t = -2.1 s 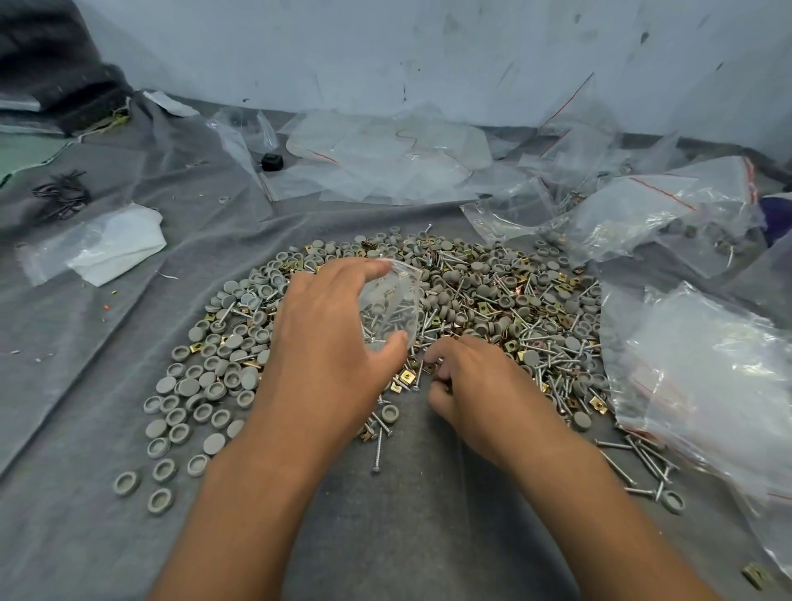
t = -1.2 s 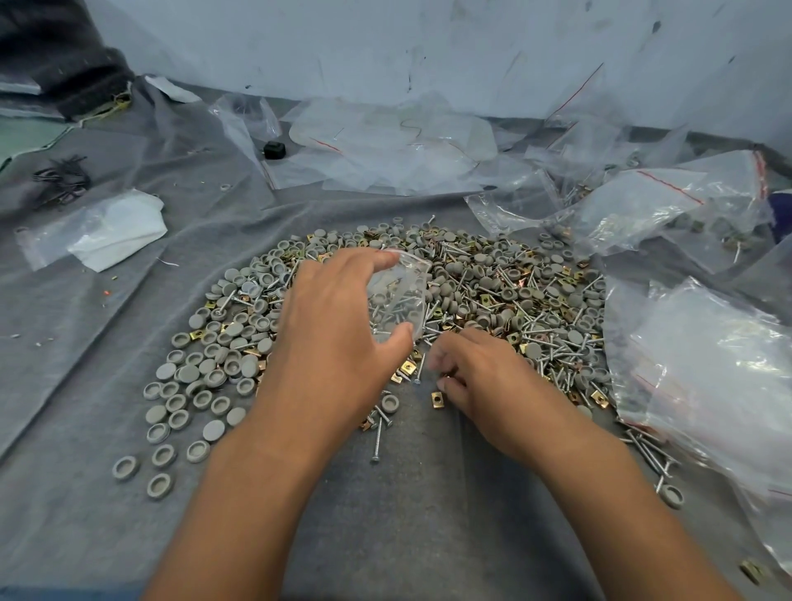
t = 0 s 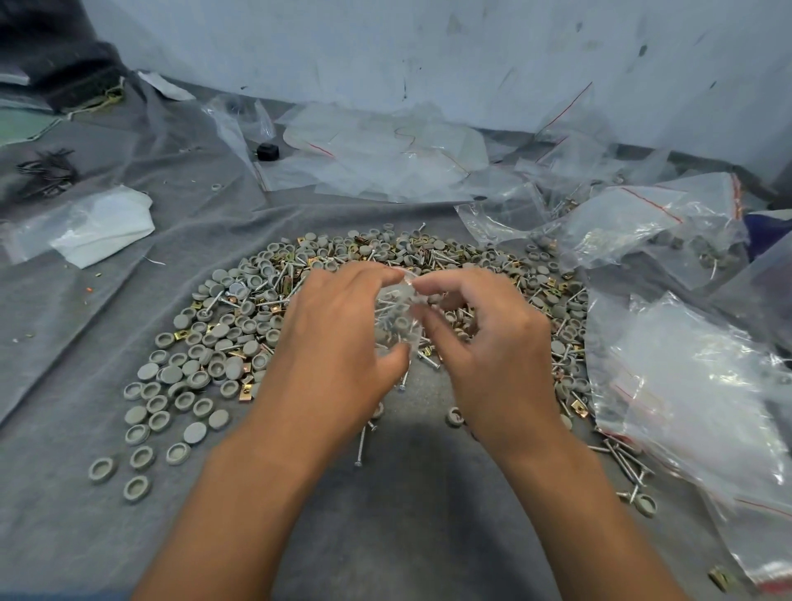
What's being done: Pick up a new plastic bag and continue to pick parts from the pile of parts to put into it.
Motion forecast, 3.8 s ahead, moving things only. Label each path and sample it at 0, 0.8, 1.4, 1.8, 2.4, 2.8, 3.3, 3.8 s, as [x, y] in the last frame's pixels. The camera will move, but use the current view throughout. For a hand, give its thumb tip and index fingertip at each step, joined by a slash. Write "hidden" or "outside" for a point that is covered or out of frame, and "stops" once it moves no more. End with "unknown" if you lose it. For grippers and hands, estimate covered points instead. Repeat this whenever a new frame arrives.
small clear zip bag with red seal: [395, 316] [376, 301] [394, 318] [394, 304] [370, 289] [372, 292] [389, 308] [403, 302]
left hand: [410, 339]/[402, 269] [391, 329]/[377, 255] [414, 337]/[410, 276] [404, 329]/[395, 262] [378, 310]/[368, 246] [384, 312]/[375, 246] [403, 332]/[393, 266] [447, 334]/[415, 257]
right hand: [416, 303]/[417, 285] [406, 341]/[418, 345] [420, 307]/[406, 294] [437, 292]/[437, 287] [394, 358]/[398, 351] [395, 348]/[391, 338] [418, 284]/[419, 264] [449, 270]/[441, 244]

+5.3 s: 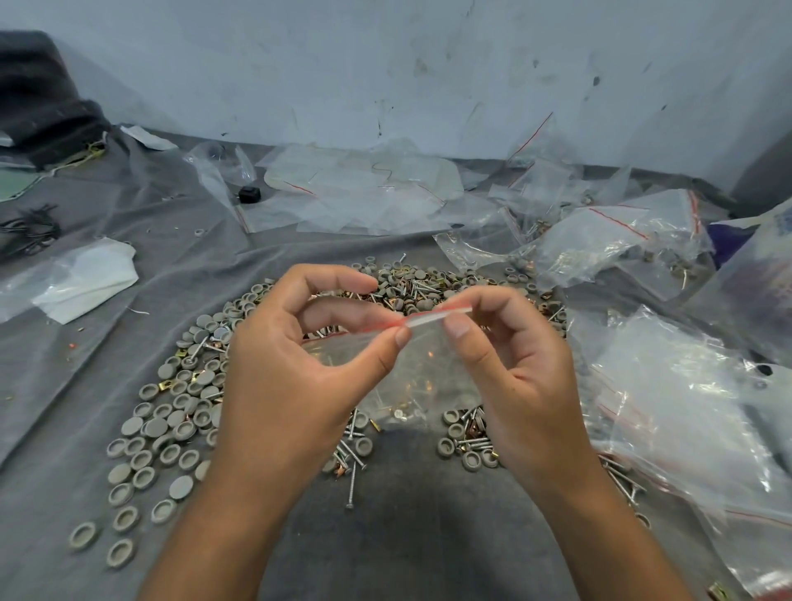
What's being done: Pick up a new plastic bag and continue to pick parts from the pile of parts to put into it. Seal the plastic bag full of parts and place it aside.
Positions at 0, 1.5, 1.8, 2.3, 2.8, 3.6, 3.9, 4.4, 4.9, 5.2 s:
small clear zip bag with red seal: [396, 369] [422, 377] [418, 385] [420, 404] [566, 192] [601, 237] stops
small clear zip bag with red seal: hidden hidden hidden hidden hidden [643, 416] [646, 422] [542, 334] [421, 298] [422, 316]
left hand: [414, 320]/[371, 282] [393, 319]/[344, 282] [426, 328]/[368, 277] [421, 361]/[366, 340] [396, 296]/[354, 254] [415, 305]/[382, 266] [424, 315]/[396, 271] [483, 390]/[456, 334] [397, 342]/[394, 348] [402, 348]/[403, 351]
right hand: [451, 316]/[441, 311] [466, 318]/[461, 310] [432, 332]/[425, 321] [445, 350]/[434, 345] [625, 147]/[622, 156] [618, 474]/[614, 387] [642, 466]/[633, 400] [622, 300]/[598, 289] [384, 338]/[407, 340] [403, 327]/[400, 355]

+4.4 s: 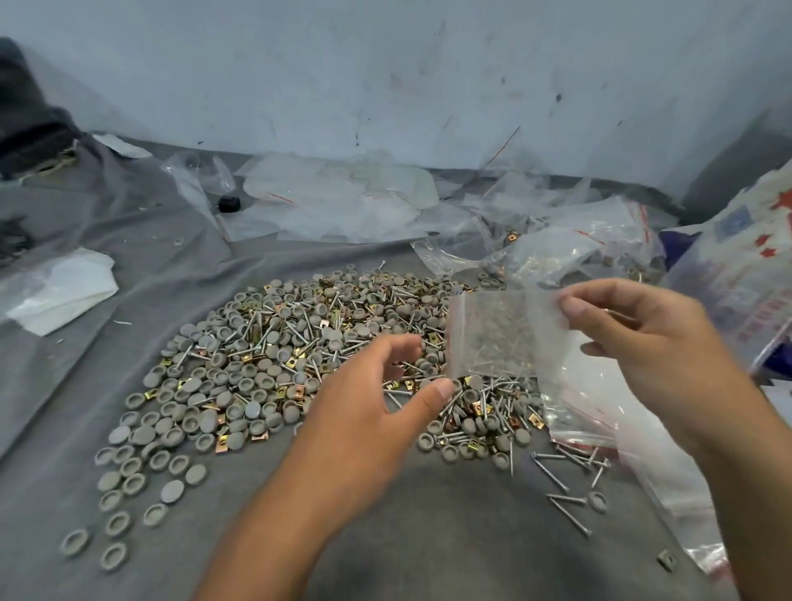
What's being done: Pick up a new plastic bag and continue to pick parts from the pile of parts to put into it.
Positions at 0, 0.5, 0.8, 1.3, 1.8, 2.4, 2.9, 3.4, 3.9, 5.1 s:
small clear zip bag with red seal: [505, 333] [397, 303] [399, 320] [381, 351] [407, 356] [397, 369] [385, 373] [389, 375] [391, 369] [384, 388]
round grey plastic cap: [426, 441] [426, 441] [426, 441] [426, 441] [425, 450] [418, 427] [384, 383] hidden hidden hidden
round grey plastic cap: hidden hidden hidden hidden hidden hidden hidden [421, 413] [421, 413] [380, 373]
left hand: [453, 384]/[430, 336] [376, 344]/[373, 350] [381, 350]/[382, 352] [326, 347]/[352, 344] [396, 360]/[408, 339] [398, 395]/[390, 345] [399, 401]/[399, 357] [401, 391]/[398, 343] [394, 378]/[395, 334] [407, 394]/[402, 355]
right hand: [570, 302]/[551, 292] [365, 341]/[385, 342] [381, 330]/[379, 356] [372, 418]/[379, 430] [420, 456]/[410, 435] [417, 425]/[416, 417] [397, 377]/[397, 364] [413, 364]/[412, 357] [439, 447]/[432, 422] [395, 375]/[393, 364]

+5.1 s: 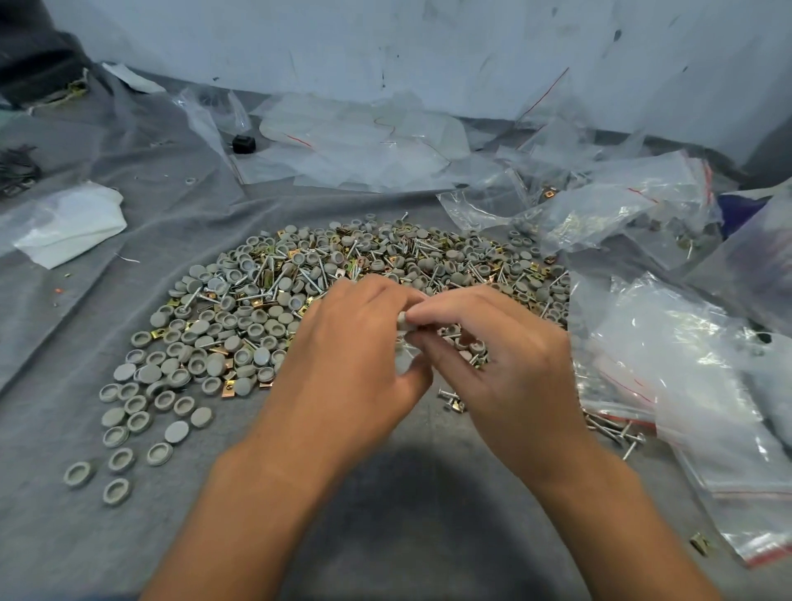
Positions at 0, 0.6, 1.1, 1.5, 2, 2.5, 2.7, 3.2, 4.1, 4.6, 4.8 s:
small clear zip bag with red seal: [407, 341] [419, 332] [417, 330] [410, 334] [415, 325] [416, 324] [414, 323] stops
round grey plastic cap: hidden hidden [468, 316] [421, 327] hidden hidden hidden hidden hidden hidden hidden
long silver screw: hidden hidden hidden hidden [452, 395] [452, 395] [452, 395] [452, 395] [452, 395] [450, 387] [451, 373]
left hand: [432, 348]/[428, 306] [441, 346]/[434, 287] [441, 346]/[434, 282] [433, 345]/[437, 302] [441, 339]/[432, 279] stops
right hand: [421, 326]/[419, 313] [449, 363]/[455, 335] [469, 309]/[463, 304] [415, 331]/[420, 296] [464, 358]/[457, 334] [452, 348]/[452, 348] [458, 351]/[455, 348] [458, 345]/[464, 353] [459, 335]/[466, 319] [438, 383]/[430, 361] [458, 371]/[438, 351]

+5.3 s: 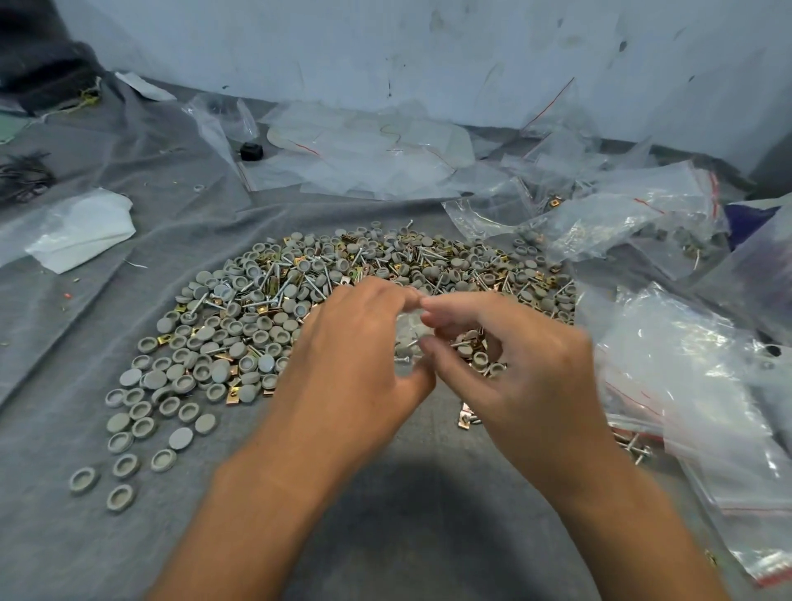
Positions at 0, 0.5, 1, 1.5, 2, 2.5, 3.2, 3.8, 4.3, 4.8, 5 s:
small clear zip bag with red seal: [411, 336] [310, 246] [363, 313] [356, 307] [336, 293] [339, 295] [344, 301] [371, 319] stops
long silver screw: hidden [417, 367] [414, 300] hidden hidden hidden hidden hidden hidden hidden hidden
left hand: [448, 351]/[435, 297] [344, 260]/[304, 199] [384, 335]/[371, 277] [380, 324]/[364, 271] [363, 305]/[342, 252] [367, 304]/[347, 254] [375, 308]/[357, 258] [396, 333]/[387, 278] [393, 330]/[381, 275] [391, 326]/[378, 270] [389, 326]/[375, 272]
right hand: [431, 335]/[429, 304] [410, 368]/[419, 350] [421, 306]/[420, 312] [404, 322]/[401, 310] [412, 339]/[408, 337] [403, 334]/[402, 330] [404, 338]/[403, 338] [384, 312]/[392, 294] [410, 358]/[412, 347] [453, 305]/[451, 320] [437, 337]/[428, 338]

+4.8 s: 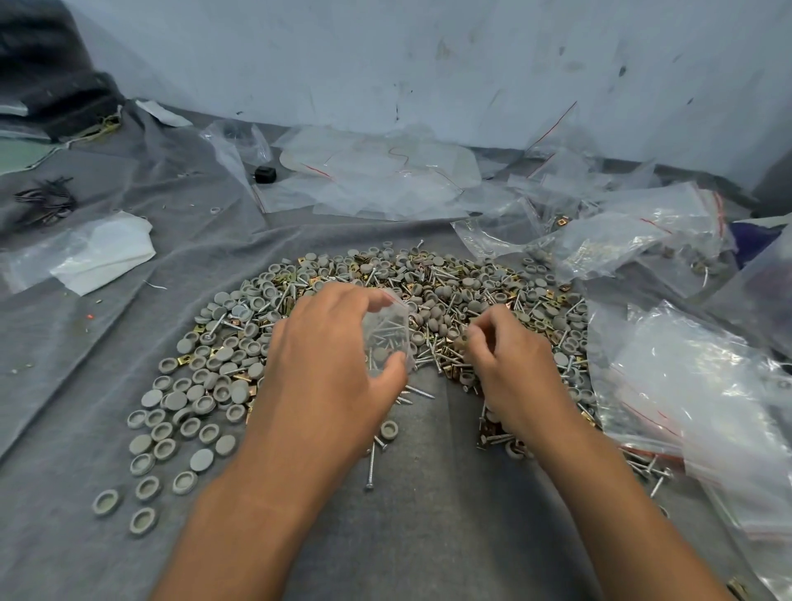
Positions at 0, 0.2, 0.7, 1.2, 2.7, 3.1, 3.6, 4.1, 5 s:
small clear zip bag with red seal: [387, 335] [389, 336] [390, 336] [402, 342] [399, 338] [394, 338] [397, 339] [402, 345] [391, 331]
left hand: [412, 347]/[398, 292] [409, 347]/[395, 295] [412, 348]/[398, 294] [423, 357]/[407, 300] [424, 355]/[410, 295] [417, 351]/[397, 298] [421, 353]/[404, 297] [420, 355]/[413, 306] [395, 338]/[403, 309]
right hand: [468, 325]/[466, 340] [452, 356]/[443, 357] [440, 374]/[440, 364] [438, 318]/[428, 312] [451, 346]/[448, 344] [448, 345]/[440, 333] [453, 307]/[451, 318] [422, 337]/[404, 317] [452, 314]/[444, 313]

